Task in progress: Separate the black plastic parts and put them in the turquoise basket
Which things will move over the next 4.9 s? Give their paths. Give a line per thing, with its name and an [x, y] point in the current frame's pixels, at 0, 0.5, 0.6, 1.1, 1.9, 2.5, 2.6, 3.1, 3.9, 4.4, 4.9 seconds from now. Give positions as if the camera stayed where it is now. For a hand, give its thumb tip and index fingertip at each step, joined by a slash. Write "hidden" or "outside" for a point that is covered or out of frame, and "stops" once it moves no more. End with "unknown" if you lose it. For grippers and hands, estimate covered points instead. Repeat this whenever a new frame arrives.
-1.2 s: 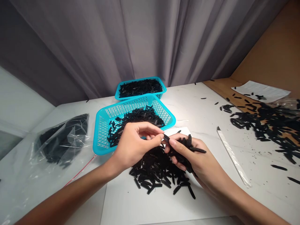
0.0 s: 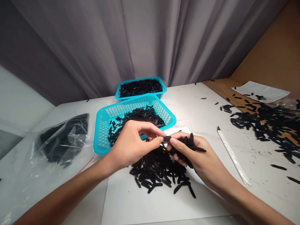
left hand: [162, 138]/[168, 139] [165, 139]/[169, 139] [165, 139]/[169, 138] [168, 139]/[170, 136] [168, 140]/[169, 137] [168, 140]/[170, 141] [169, 140]/[171, 140] [156, 128]/[158, 122] [168, 138]/[167, 140] [166, 138]/[167, 137] [168, 134]/[168, 138]
right hand: [169, 138]/[168, 147] [170, 138]/[168, 145] [169, 137]/[169, 145] [172, 136]/[172, 147] [172, 136]/[172, 147] [171, 138]/[171, 149] [171, 137]/[171, 149] [173, 130]/[167, 141] [170, 133]/[169, 152] [171, 135]/[170, 143] [174, 135]/[174, 142]

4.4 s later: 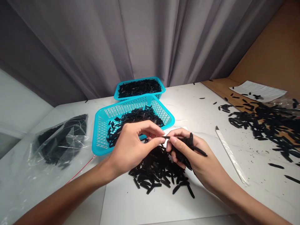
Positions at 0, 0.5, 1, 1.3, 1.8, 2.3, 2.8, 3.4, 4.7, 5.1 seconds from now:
handful of black plastic parts: [185, 151] [187, 151] [186, 153] [180, 160] [183, 154] [185, 153] [185, 153] [185, 158] [185, 153] [185, 150]
left hand: [165, 138]/[165, 137] [166, 134]/[167, 138] [155, 124]/[156, 125] [171, 146]/[174, 131] [164, 137]/[165, 138] [164, 136]/[167, 137] [163, 133]/[166, 138] [166, 135]/[164, 147] [164, 135]/[167, 136] [163, 134]/[166, 136]
right hand: [170, 135]/[169, 143] [172, 135]/[172, 143] [170, 135]/[170, 145] [163, 150]/[166, 160] [164, 142]/[164, 145] [169, 135]/[169, 142] [170, 136]/[169, 146] [169, 140]/[167, 151] [169, 135]/[169, 146] [170, 136]/[171, 145]

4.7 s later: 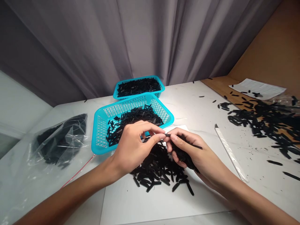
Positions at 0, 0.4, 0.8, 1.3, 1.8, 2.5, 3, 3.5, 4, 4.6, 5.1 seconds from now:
handful of black plastic parts: [184, 151] [184, 148] [184, 148] [184, 152] [178, 160] [183, 151] [183, 152] [184, 155] [186, 154] [181, 162] [182, 155]
left hand: [164, 134]/[167, 134] [162, 133]/[165, 134] [162, 133]/[165, 134] [162, 131]/[163, 138] [169, 150]/[172, 151] [162, 132]/[161, 135] [163, 131]/[164, 135] [165, 131]/[161, 141] [148, 115]/[145, 111] [181, 172]/[175, 153] [164, 139]/[166, 138]
right hand: [169, 133]/[168, 144] [169, 134]/[170, 143] [170, 135]/[170, 142] [171, 133]/[171, 146] [159, 154]/[165, 164] [167, 135]/[169, 145] [169, 134]/[168, 145] [169, 135]/[168, 150] [171, 132]/[168, 145] [168, 131]/[168, 159] [166, 133]/[166, 148]

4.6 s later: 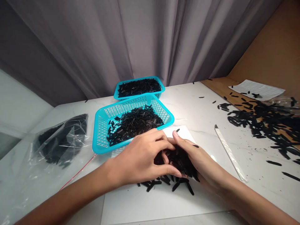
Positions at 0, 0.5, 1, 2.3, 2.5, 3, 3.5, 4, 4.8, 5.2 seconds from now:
handful of black plastic parts: [181, 161] [182, 155] [183, 156] [187, 152] [187, 152] [187, 150] [187, 153] [186, 159] [189, 152] [189, 151]
small black plastic strip: hidden hidden [164, 141] [167, 135] [167, 134] [167, 134] [167, 134] hidden hidden hidden
left hand: [181, 171]/[175, 153] [164, 139]/[166, 138] [165, 134]/[169, 133] [164, 131]/[166, 137] [164, 130]/[164, 138] [163, 132]/[166, 134] [162, 130]/[164, 134] [169, 146]/[172, 144] [165, 135]/[166, 134] [164, 134]/[166, 134]
right hand: [169, 131]/[168, 159] [166, 133]/[166, 148] [163, 139]/[168, 147] [169, 134]/[172, 140] [169, 135]/[172, 141] [169, 135]/[169, 137] [168, 135]/[171, 140] [165, 142]/[166, 150] [169, 135]/[171, 140] [169, 134]/[170, 139]

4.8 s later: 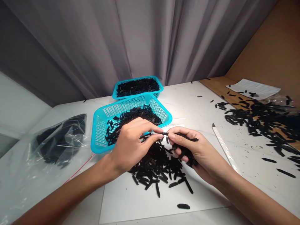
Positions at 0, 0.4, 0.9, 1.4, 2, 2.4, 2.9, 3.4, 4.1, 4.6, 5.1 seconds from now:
pile of black plastic parts: [155, 165] [155, 165] [155, 165] [155, 165] [165, 165] [164, 167] [160, 167] [163, 176] [149, 164] stops
handful of black plastic parts: hidden hidden hidden hidden hidden hidden hidden [173, 148] [172, 151] [173, 150] [179, 144]
left hand: [163, 134]/[164, 133] [161, 132]/[163, 133] [158, 128]/[160, 132] [156, 126]/[156, 113] [170, 189]/[161, 139] [166, 173]/[164, 150] [160, 158]/[159, 150] [160, 154]/[160, 149] [166, 147]/[177, 141] [163, 137]/[170, 134] [162, 133]/[166, 133]
right hand: [167, 133]/[169, 139] [167, 132]/[168, 137] [167, 133]/[168, 139] [167, 134]/[153, 142] [175, 137]/[166, 135] [173, 133]/[166, 133] [160, 173]/[150, 151] [165, 139]/[162, 140] [166, 135]/[162, 139] [163, 135]/[162, 140] [165, 132]/[164, 136]

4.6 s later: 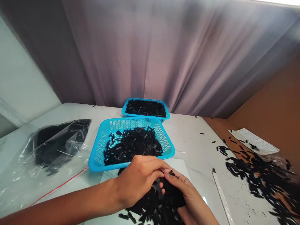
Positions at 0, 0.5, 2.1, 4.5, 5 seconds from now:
handful of black plastic parts: [173, 191] [181, 187] [184, 192] [175, 179] [179, 177]
left hand: [164, 172]/[172, 171] [164, 168]/[169, 169] [126, 126]/[125, 120] unknown
right hand: [165, 171]/[162, 174] [169, 169]/[166, 171] [173, 167]/[166, 171] [166, 167]/[163, 172] [168, 165]/[164, 169]

